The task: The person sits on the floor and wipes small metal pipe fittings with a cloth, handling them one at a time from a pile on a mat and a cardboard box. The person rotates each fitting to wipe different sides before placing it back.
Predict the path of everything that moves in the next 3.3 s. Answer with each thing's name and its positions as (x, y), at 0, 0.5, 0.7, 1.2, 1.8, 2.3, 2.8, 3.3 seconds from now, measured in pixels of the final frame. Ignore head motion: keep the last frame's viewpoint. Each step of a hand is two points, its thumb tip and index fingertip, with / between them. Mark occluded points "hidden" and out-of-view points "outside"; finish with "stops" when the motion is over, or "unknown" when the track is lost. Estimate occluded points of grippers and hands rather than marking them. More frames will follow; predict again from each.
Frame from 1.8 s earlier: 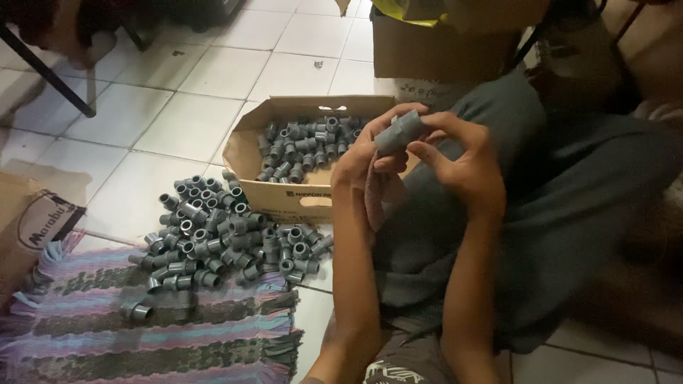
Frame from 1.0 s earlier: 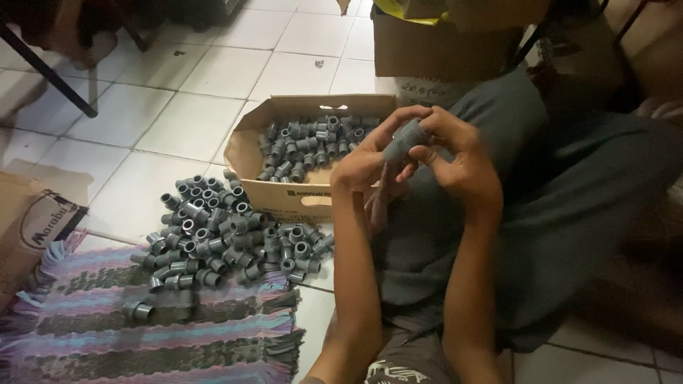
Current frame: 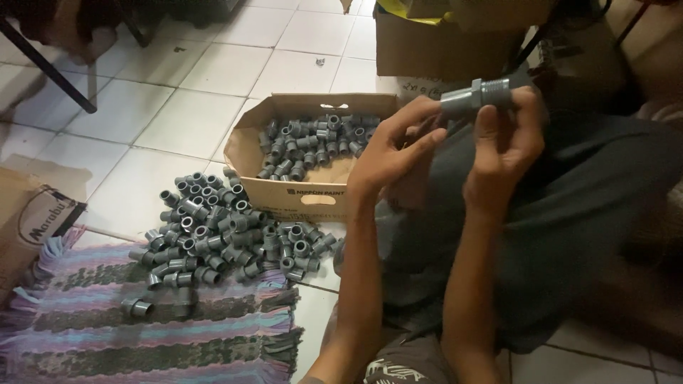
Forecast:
gray threaded pipe fitting: (476, 98) (440, 105) (439, 104) (402, 112) (396, 137) (403, 137) (400, 140) (400, 143)
pinkish-brown wiping cloth: (412, 176) (391, 171) (389, 171) (384, 150) (383, 173) (442, 129) (458, 128) (476, 130)
left hand: (443, 137)/(453, 105) (410, 119)/(427, 108) (412, 118)/(415, 100) (398, 125)/(393, 89) (396, 153)/(391, 129) (398, 152)/(393, 136) (398, 153)/(393, 135) (394, 156)/(388, 141)
right hand: (490, 104)/(479, 109) (449, 113)/(450, 128) (445, 116)/(444, 122) (412, 128)/(429, 127) (424, 128)/(441, 135) (476, 109)/(493, 115) (529, 108)/(533, 107) (552, 107)/(557, 112)

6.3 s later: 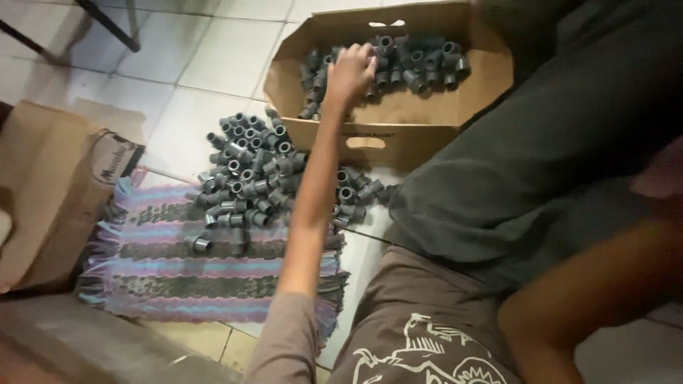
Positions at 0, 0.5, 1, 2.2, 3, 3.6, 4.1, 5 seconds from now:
pinkish-brown wiping cloth: hidden hidden (646, 140) (591, 90) (619, 113) (576, 125) (576, 156) (562, 132)
gray threaded pipe fitting: hidden hidden hidden (447, 1) (498, 8) (532, 15) (618, 46) (562, 48)
left hand: (375, 59)/(372, 57) (355, 104)/(352, 97) (347, 115)/(347, 103) (391, 10)/outside (426, 10)/outside (462, 25)/outside (546, 79)/(559, 50) (501, 81)/(502, 72)

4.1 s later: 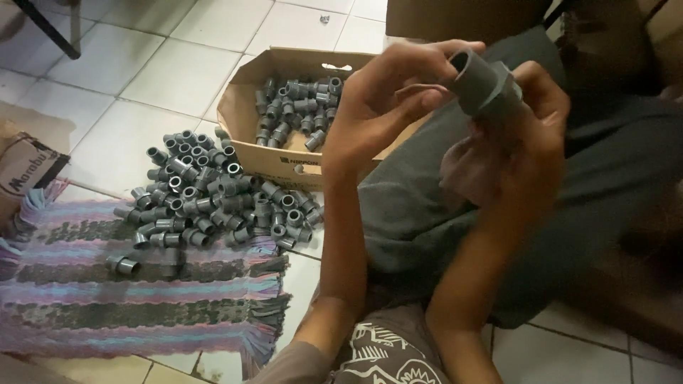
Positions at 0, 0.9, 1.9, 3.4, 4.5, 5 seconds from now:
pinkish-brown wiping cloth: (470, 165) (460, 147) (395, 80) (325, 100) (353, 126) (351, 71)
gray threaded pipe fitting: (489, 90) (457, 87) (458, 93) (379, 124) (364, 82) (411, 14)
left hand: (439, 99)/(445, 80) (418, 107)/(418, 99) (351, 56)/(350, 62) (270, 44)/(269, 36) (342, 75)/(344, 23) (349, 60)/(347, 49)
right hand: (503, 94)/(503, 96) (478, 93)/(470, 74) (472, 100)/(472, 99) (395, 125)/(375, 106) (334, 51)/(332, 53) (449, 12)/outside

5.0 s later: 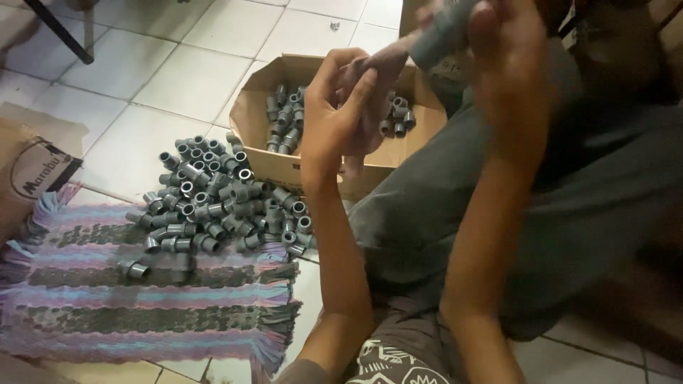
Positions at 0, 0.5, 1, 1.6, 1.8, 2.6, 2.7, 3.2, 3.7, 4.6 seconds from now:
pinkish-brown wiping cloth: (376, 85) (401, 80) (417, 93) (421, 115) (420, 120) (422, 105) (420, 111) (437, 114) (442, 119) (438, 111)
gray threaded pipe fitting: (443, 32) (449, 70) (475, 67) (459, 67) (460, 69) (468, 71) (466, 72) (465, 75) (472, 77) (472, 74)
left hand: (374, 75)/(371, 63) (418, 71)/(402, 41) (427, 70)/(430, 31) (427, 57)/(448, 45) (440, 69)/(446, 46) (444, 90)/(440, 47) (442, 93)/(438, 51) (445, 98)/(435, 35) (446, 102)/(448, 77) (447, 81)/(449, 47)
right hand: (487, 33)/outside (423, 87)/(460, 62) (462, 79)/(492, 46) (455, 76)/(476, 53) (457, 78)/(474, 56) (474, 83)/(479, 55) (478, 77)/(478, 57) (462, 87)/(494, 54) (466, 90)/(497, 61) (470, 83)/(485, 58)

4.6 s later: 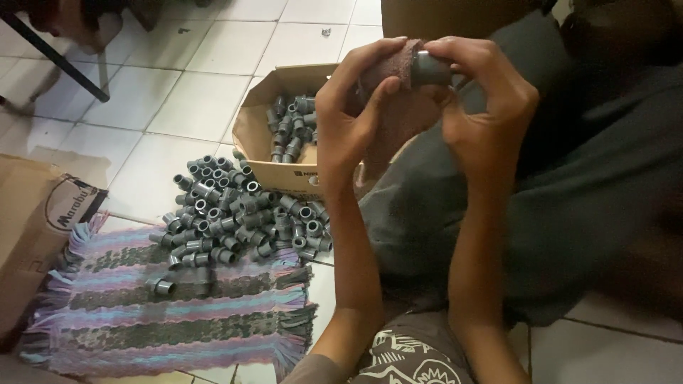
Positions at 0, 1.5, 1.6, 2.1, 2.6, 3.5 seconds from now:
gray threaded pipe fitting: (423, 67) (426, 78) (424, 77) (415, 75) (417, 80) (427, 79)
left hand: (397, 78)/(397, 45) (401, 94)/(398, 57) (398, 95)/(396, 58) (392, 91)/(385, 56) (397, 99)/(390, 64) (406, 96)/(402, 63)
right hand: (426, 76)/(431, 51) (442, 80)/(444, 82) (421, 104)/(446, 36) (419, 92)/(427, 54) (421, 102)/(440, 44) (442, 79)/(442, 62)

